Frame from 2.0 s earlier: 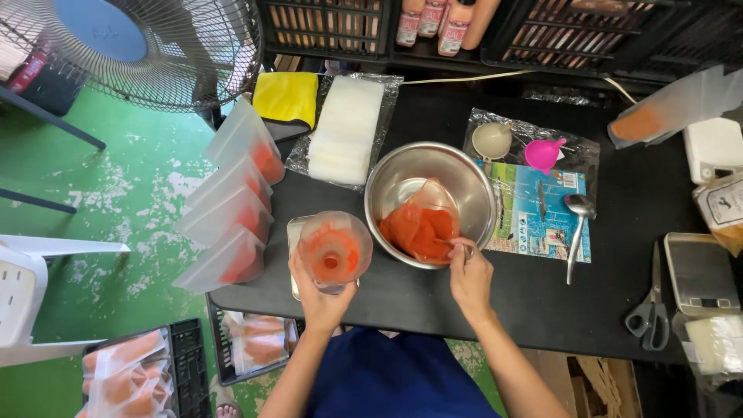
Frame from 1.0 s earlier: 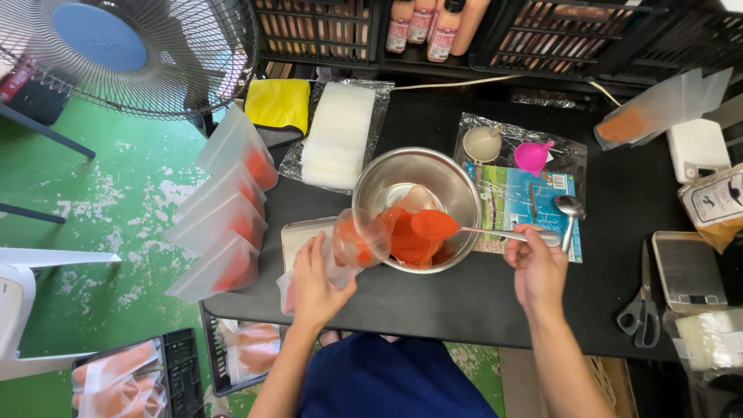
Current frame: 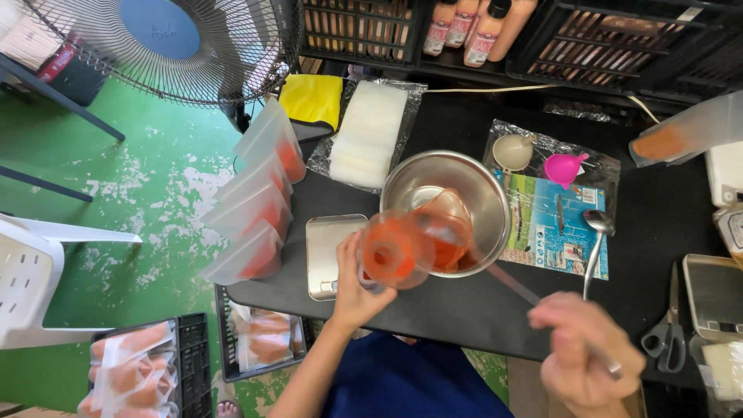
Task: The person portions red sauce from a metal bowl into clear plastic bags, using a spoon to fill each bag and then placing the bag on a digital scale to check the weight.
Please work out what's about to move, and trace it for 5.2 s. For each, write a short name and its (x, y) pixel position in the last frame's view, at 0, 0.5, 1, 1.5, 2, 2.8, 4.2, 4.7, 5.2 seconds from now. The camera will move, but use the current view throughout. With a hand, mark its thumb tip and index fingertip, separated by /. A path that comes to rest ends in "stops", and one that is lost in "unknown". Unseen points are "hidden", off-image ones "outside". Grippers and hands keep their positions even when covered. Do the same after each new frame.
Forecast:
long metal spoon: (517, 286) (459, 244) (461, 236) (488, 242) (494, 223) (432, 290) (470, 243) (481, 253) (508, 242)
translucent plastic funnel: (395, 250) (354, 236) (359, 239) (356, 234) (391, 232) (372, 238) (321, 226) (310, 222) (317, 223)
clear plastic pouch: (368, 279) (345, 272) (349, 275) (338, 267) (341, 268) (350, 270) (336, 250) stops
left hand: (395, 282)/(360, 231) (369, 267)/(338, 228) (375, 270)/(345, 230) (357, 271)/(323, 226) (377, 273)/(356, 223) (379, 268)/(345, 222) (341, 259)/(260, 202) (335, 256)/(239, 198) (337, 255)/(258, 195)
right hand: (567, 333)/(544, 315) (476, 249)/(468, 244) (490, 240)/(481, 235) (522, 245)/(511, 238) (542, 218)/(525, 213) (465, 333)/(450, 314) (495, 251)/(486, 242) (518, 264)/(506, 256) (555, 249)/(542, 246)

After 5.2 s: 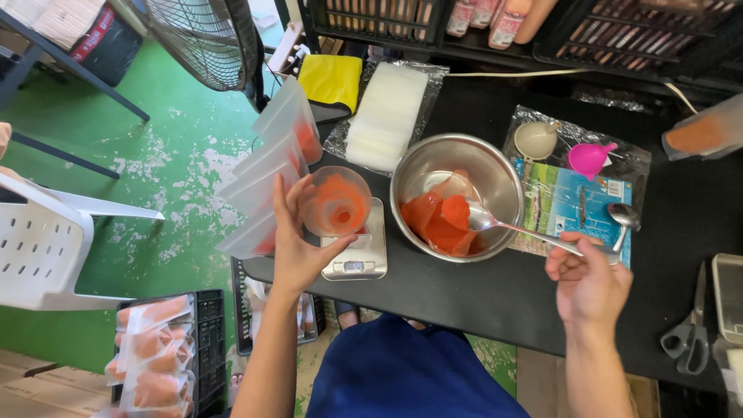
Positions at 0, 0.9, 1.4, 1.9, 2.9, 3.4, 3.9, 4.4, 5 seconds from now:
long metal spoon: (528, 232) (392, 238) (471, 223) (493, 230) (433, 202) (389, 247) (479, 217) (469, 227) (499, 222)
translucent plastic funnel: (336, 203) (347, 202) (345, 202) (340, 205) (347, 208) (347, 209) (338, 206) (332, 206) (433, 222)
left hand: (354, 236)/(278, 173) (365, 241)/(288, 168) (365, 241)/(283, 169) (361, 243)/(277, 174) (365, 244)/(288, 173) (365, 246)/(286, 175) (359, 242)/(276, 177) (356, 243)/(269, 181) (449, 245)/(403, 202)
right hand: (578, 241)/(564, 238) (413, 265)/(400, 256) (475, 229)/(469, 225) (529, 240)/(516, 231) (487, 203)/(467, 200) (414, 273)/(403, 266) (490, 226)/(485, 219) (494, 236)/(483, 230) (515, 235)/(508, 227)

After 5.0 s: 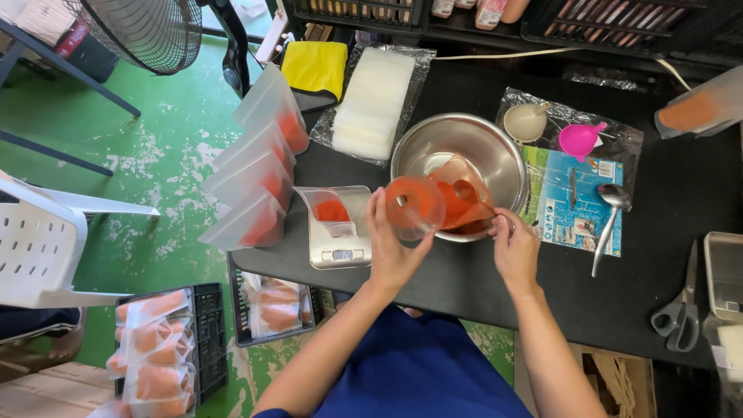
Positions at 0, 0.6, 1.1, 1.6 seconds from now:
long metal spoon: (484, 206) (536, 216) (512, 212) (401, 217)
translucent plastic funnel: (413, 208) (434, 194) stops
clear plastic pouch: (330, 210) (330, 210) (347, 208) (375, 216)
left hand: (431, 230)/(381, 189) (381, 233)/(345, 224) (334, 200)/(344, 193) (360, 207)/(365, 209)
right hand: (500, 218)/(493, 211) (581, 227)/(567, 222) (573, 211)/(557, 218) (394, 208)/(397, 224)

